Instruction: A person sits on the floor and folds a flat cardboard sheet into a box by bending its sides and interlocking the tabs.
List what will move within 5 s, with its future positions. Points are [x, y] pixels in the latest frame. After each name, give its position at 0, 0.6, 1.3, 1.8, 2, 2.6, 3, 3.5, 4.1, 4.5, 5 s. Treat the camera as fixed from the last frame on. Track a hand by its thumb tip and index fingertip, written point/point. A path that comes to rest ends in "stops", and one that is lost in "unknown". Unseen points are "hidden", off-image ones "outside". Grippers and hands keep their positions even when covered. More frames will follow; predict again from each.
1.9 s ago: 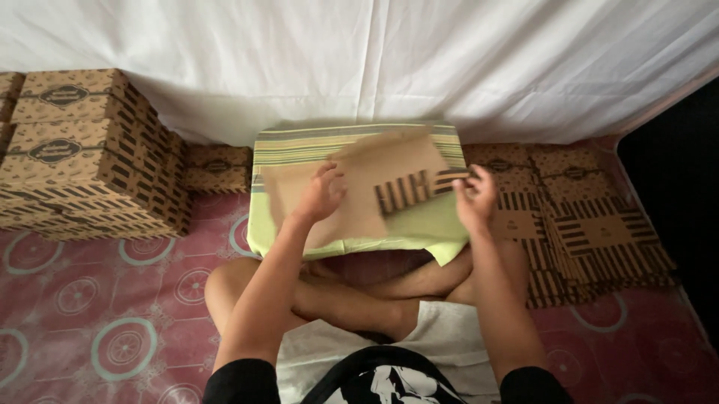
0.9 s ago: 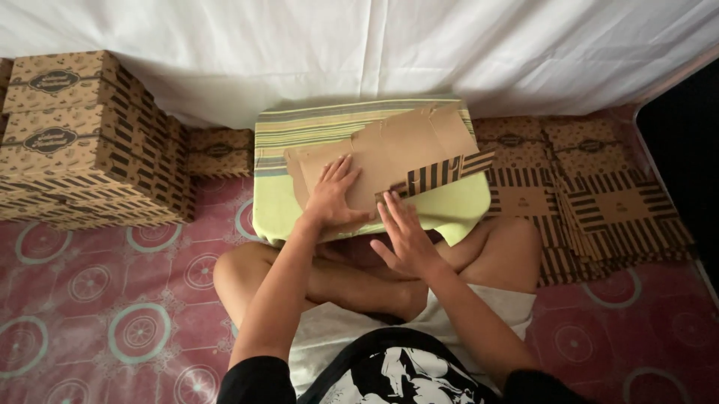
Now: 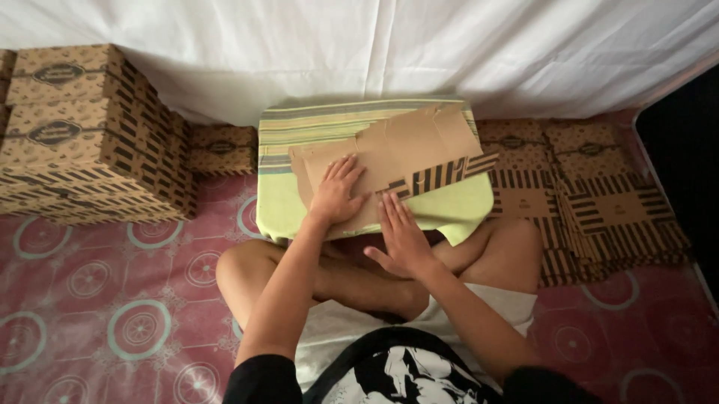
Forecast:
right hand: [362, 254]/[380, 204] [359, 245]/[376, 199] [350, 225]/[373, 181] [348, 224]/[374, 180] [350, 243]/[376, 194] [346, 222]/[375, 176] [346, 243]/[375, 192] [351, 238]/[378, 191] [356, 260]/[384, 207] [349, 237]/[375, 188] [349, 207]/[376, 171]

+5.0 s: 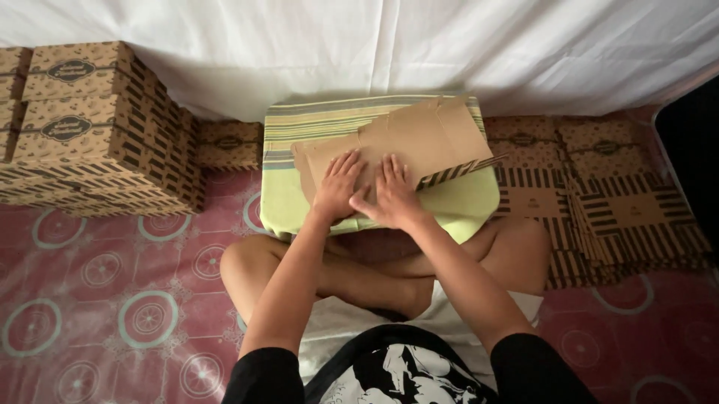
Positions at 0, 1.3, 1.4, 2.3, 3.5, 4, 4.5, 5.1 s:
brown cardboard box sheet with striped flaps: [392, 156] [396, 163] [395, 161] [404, 141] stops
left hand: [369, 187]/[365, 161] [364, 191]/[356, 175] [370, 218]/[359, 191] [361, 190]/[356, 174] [360, 194]/[343, 168] [351, 217]/[344, 169] [345, 219]/[345, 168] [353, 203]/[344, 168]
right hand: [352, 204]/[380, 168] [425, 228]/[444, 212] [432, 221]/[460, 204] [404, 229]/[434, 198] [369, 205]/[406, 164] [355, 215]/[397, 170] [329, 237]/[362, 187] [394, 201]/[399, 164]

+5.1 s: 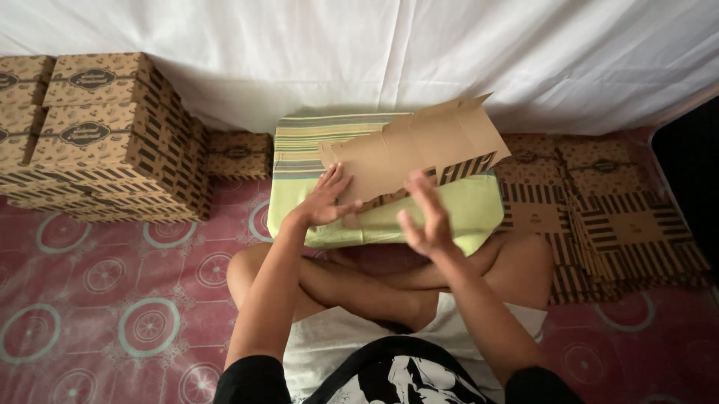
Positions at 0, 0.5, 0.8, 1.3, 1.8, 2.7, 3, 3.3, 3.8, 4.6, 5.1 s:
left hand: [359, 212]/[350, 177] [356, 199]/[346, 174] [362, 206]/[356, 191] [359, 208]/[354, 199] [361, 206]/[356, 204] [350, 204]/[355, 187] [343, 194]/[351, 184] [362, 207]/[351, 185] [357, 208]/[349, 184] [341, 185]/[352, 182] [357, 208]/[349, 183]
right hand: [401, 210]/[407, 175] [398, 203]/[428, 171] [373, 214]/[413, 177] [371, 216]/[413, 176] [367, 215]/[413, 176] [331, 242]/[365, 196] [324, 254]/[338, 202] [400, 210]/[408, 183] [390, 208]/[418, 172] [333, 251]/[340, 199] [416, 190]/[453, 161]

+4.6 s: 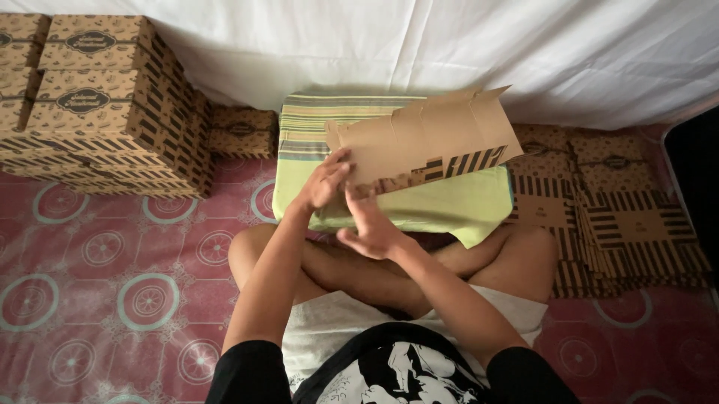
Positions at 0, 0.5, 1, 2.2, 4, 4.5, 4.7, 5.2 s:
brown cardboard box sheet with striped flaps: [420, 143] [420, 143] [420, 142] [420, 144] [390, 175] [376, 203] [378, 199] [388, 193]
left hand: [347, 168]/[358, 165] [362, 192]/[354, 166] [359, 191]/[354, 166] [362, 193]/[355, 167] [310, 156]/[289, 153] [335, 154]/[312, 146] [326, 149]/[313, 125] [337, 168]/[335, 123]
right hand: [338, 235]/[346, 183] [424, 176]/[464, 148] [356, 211]/[401, 173] [381, 201]/[423, 167] [419, 278]/[420, 268] [443, 214]/[453, 190] [470, 180]/[477, 165] [445, 157]/[439, 158]

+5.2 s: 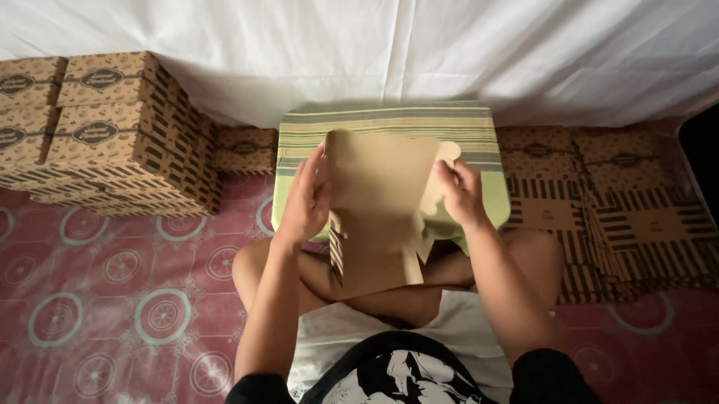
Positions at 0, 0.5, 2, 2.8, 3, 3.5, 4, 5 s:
brown cardboard box sheet with striped flaps: [380, 209] [381, 233] [399, 254] [394, 252] [404, 268] [412, 261] [409, 253] [410, 253]
left hand: [328, 187]/[322, 144] [326, 197]/[326, 176] [344, 209]/[349, 199] [351, 217]/[338, 192] [396, 229]/[397, 224] [404, 237]/[413, 234] [410, 238]/[416, 238] [403, 234]/[408, 235]
right hand: [437, 170]/[432, 171] [449, 185]/[446, 192] [456, 209]/[460, 199] [443, 212]/[477, 177] [423, 228]/[459, 197] [408, 242]/[445, 221] [412, 244]/[433, 231] [420, 247]/[448, 233]

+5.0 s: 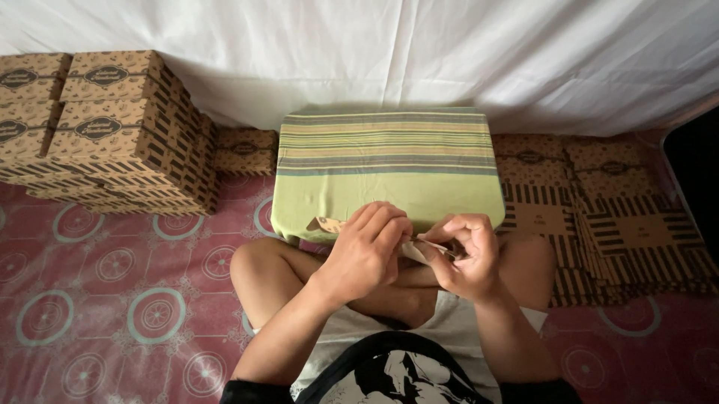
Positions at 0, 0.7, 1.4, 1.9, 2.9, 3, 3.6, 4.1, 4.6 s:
left hand: [405, 228]/[410, 229] [390, 228]/[400, 228] [391, 221]/[389, 221] [385, 221]/[384, 223] [355, 221]/[353, 222] [353, 220]/[351, 220] [407, 247]/[404, 234] [405, 242]/[405, 237] [398, 233]/[400, 225]
right hand: [420, 243]/[448, 230] [429, 239]/[461, 228] [437, 237]/[472, 227] [449, 239]/[488, 227] [456, 241]/[496, 229] [456, 242]/[496, 229] [419, 251]/[452, 242] [413, 252]/[440, 243] [423, 251]/[456, 238]

